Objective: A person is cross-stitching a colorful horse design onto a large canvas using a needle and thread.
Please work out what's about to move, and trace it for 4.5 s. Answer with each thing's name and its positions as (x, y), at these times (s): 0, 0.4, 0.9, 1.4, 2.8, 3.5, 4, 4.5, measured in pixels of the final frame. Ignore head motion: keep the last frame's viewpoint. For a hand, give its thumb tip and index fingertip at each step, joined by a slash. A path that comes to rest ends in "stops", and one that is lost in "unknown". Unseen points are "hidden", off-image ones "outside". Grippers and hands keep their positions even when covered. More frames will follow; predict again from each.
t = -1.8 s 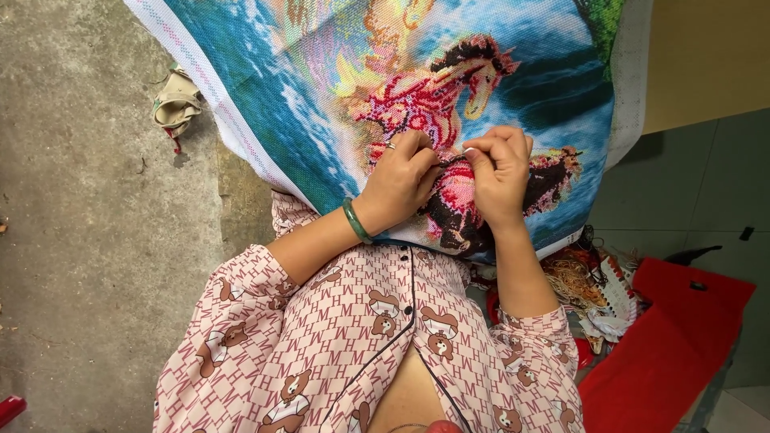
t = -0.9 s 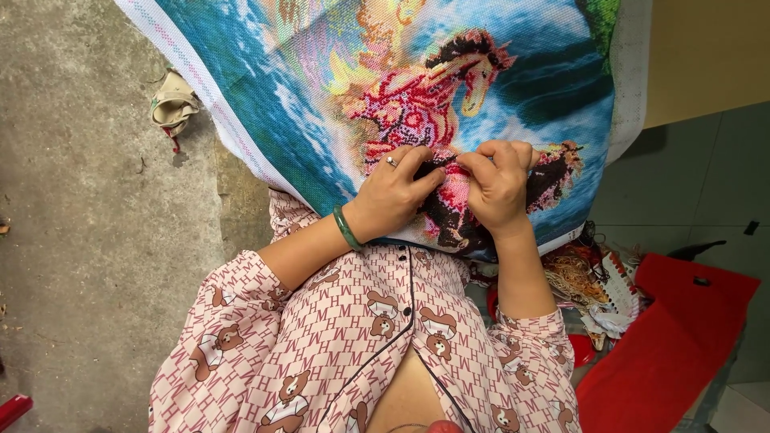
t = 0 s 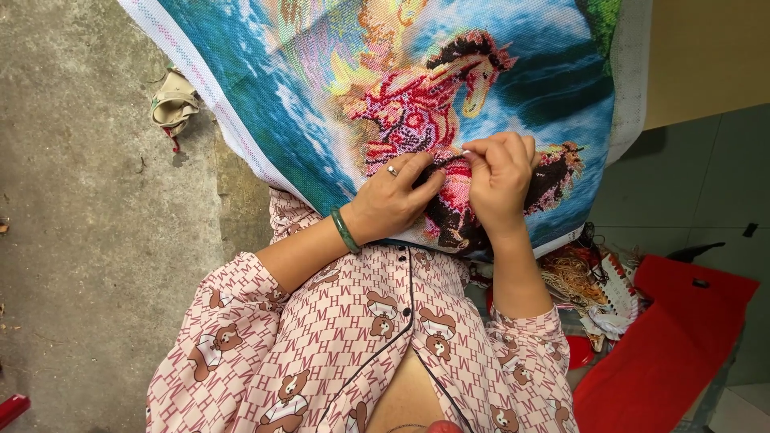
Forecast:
needle with thread: (460, 150) (454, 119) (456, 100) (453, 103) (454, 199) (452, 174) stops
left hand: (433, 183)/(445, 171) (435, 186)/(441, 174) (429, 190)/(443, 169) (430, 190)/(444, 169) (448, 172)/(444, 153) (440, 158)/(442, 158) (444, 169)/(440, 160) (435, 162)/(441, 157)
right hand: (469, 143)/(463, 149) (456, 114)/(453, 116) (461, 98)/(460, 96) (458, 102)/(456, 96) (467, 192)/(460, 193) (457, 177)/(458, 172) stops

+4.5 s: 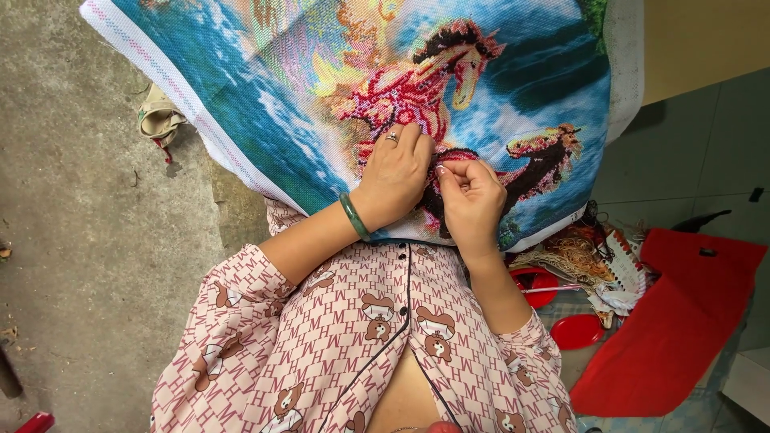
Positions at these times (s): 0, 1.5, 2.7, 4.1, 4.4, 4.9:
needle with thread: (436, 166) (437, 168) (445, 172) (446, 162) (446, 162) (457, 153)
left hand: (420, 155)/(425, 148) (430, 156)/(435, 156) (451, 159)/(473, 146) (439, 140)/(459, 136) (437, 141)/(460, 134) (428, 141)/(459, 136)
right hand: (442, 170)/(443, 164) (442, 171)/(444, 166) (454, 171)/(459, 171) (448, 164)/(455, 165) (448, 163)/(455, 165) (459, 152)/(488, 149)

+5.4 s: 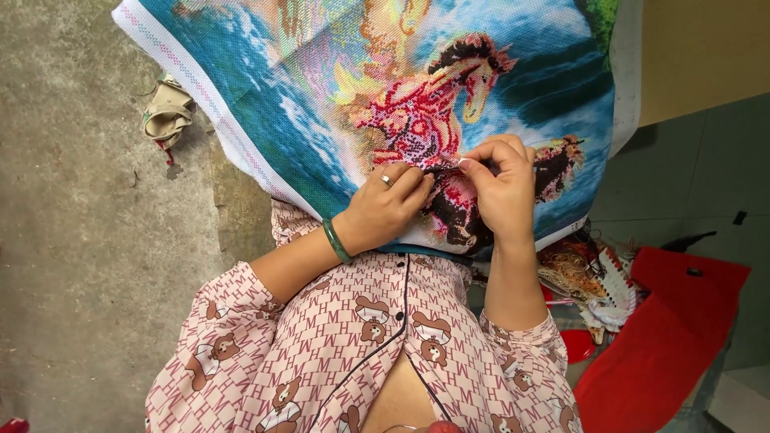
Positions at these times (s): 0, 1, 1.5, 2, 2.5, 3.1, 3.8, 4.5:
needle with thread: (455, 161) (481, 124) (478, 119) (485, 119) (485, 120) (480, 136) (454, 170) (452, 167)
left hand: (424, 186)/(432, 179) (412, 193)/(427, 187) (412, 193)/(423, 190) (437, 181)/(457, 163) (444, 186)/(453, 159) (434, 190)/(448, 148) (442, 175)/(440, 155) (444, 171)/(436, 157)
right hand: (456, 161)/(463, 159) (497, 103)/(491, 112) (486, 100)/(479, 114) (501, 99)/(490, 112) (502, 101)/(491, 111) (497, 132)/(489, 130) (458, 171)/(456, 170) (462, 170)/(455, 168)

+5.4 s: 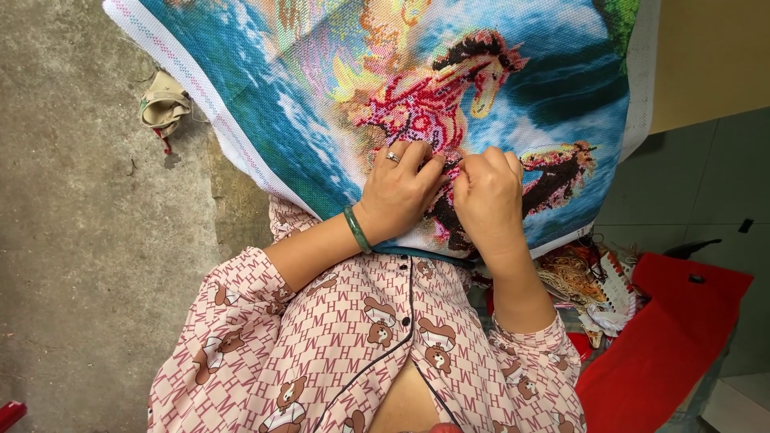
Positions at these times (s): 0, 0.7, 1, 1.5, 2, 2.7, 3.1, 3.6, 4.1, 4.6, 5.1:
needle with thread: (458, 162) (453, 166) (452, 169) (453, 172) (453, 173) (467, 190) (457, 197) (486, 161) (456, 148) (480, 191) (474, 201)
left hand: (448, 171)/(443, 156) (451, 168)/(447, 156) (451, 163)/(447, 163) (448, 166)/(447, 164) (450, 168)/(446, 167) (449, 186)/(435, 163) (433, 174)/(435, 168) (445, 176)/(435, 166) (437, 178)/(432, 184) (443, 174)/(440, 174) (445, 175)/(442, 175)
right hand: (465, 172)/(461, 170) (460, 170)/(459, 172) (460, 175)/(458, 175) (460, 177)/(456, 176) (461, 175)/(458, 176) (476, 192)/(470, 190) (464, 196)/(463, 198) (500, 156)/(492, 154) (468, 137)/(463, 140) (495, 184)/(486, 188) (493, 194)/(486, 196)

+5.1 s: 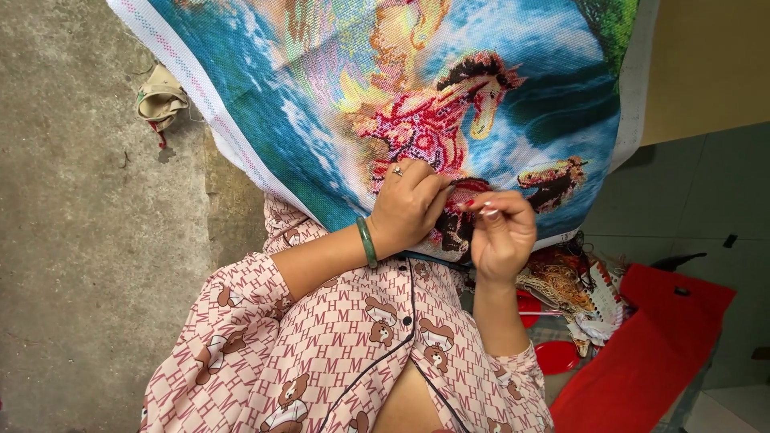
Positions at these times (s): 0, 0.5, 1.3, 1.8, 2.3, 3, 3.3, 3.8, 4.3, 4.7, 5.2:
needle with thread: (478, 209) (484, 198) (455, 191) (456, 189) (456, 187) (457, 186) (457, 183) (456, 184) (461, 181) (490, 181) (446, 171)
left hand: (450, 182)/(448, 183) (451, 182)/(446, 185) (454, 182)/(446, 190) (456, 185)/(447, 192) (454, 181)/(448, 185) (455, 185)/(451, 184) (454, 186)/(451, 184) (454, 186)/(450, 183) (438, 186)/(442, 174) (453, 175)/(445, 172) (443, 160)/(437, 162)
right hand: (496, 202)/(489, 205) (494, 198)/(488, 199) (457, 198)/(458, 188) (459, 198)/(459, 189) (461, 193)/(460, 186) (461, 186)/(459, 186) (472, 181)/(458, 184) (461, 180)/(457, 186) (473, 174)/(492, 182) (508, 181)/(502, 178) (448, 173)/(448, 168)

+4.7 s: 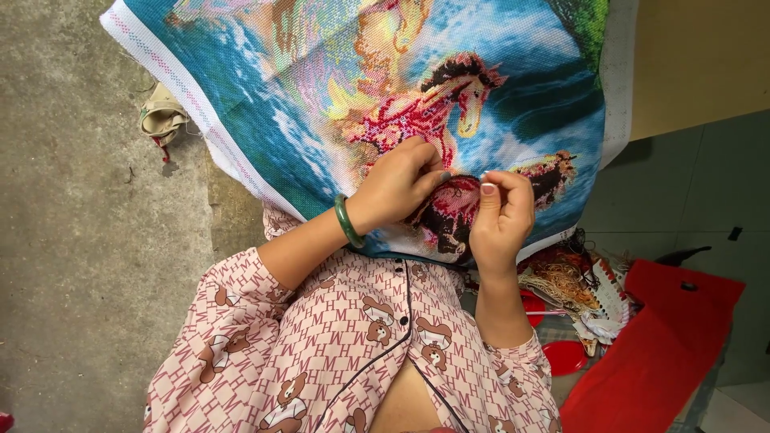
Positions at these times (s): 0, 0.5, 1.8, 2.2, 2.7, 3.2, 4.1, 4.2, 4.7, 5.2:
needle with thread: (478, 179) (434, 172) (422, 190) (390, 214) (388, 212) (398, 217) (455, 181) (456, 182) (451, 192) (443, 217)
left hand: (442, 176)/(434, 173) (431, 162)/(426, 164) (404, 163)/(413, 157) (431, 165)/(434, 157) (446, 179)/(441, 169) (449, 168)/(441, 162) (418, 188)/(421, 180) (422, 197)/(425, 188) (450, 217)/(442, 199) (426, 220)/(423, 222)
right hand: (495, 179)/(489, 175) (436, 173)/(437, 169) (429, 183)/(422, 190) (407, 207)/(391, 209) (403, 209)/(390, 209) (415, 214)/(398, 219) (474, 181)/(469, 187) (472, 183)/(468, 189) (458, 189)/(454, 196) (457, 213)/(453, 214)

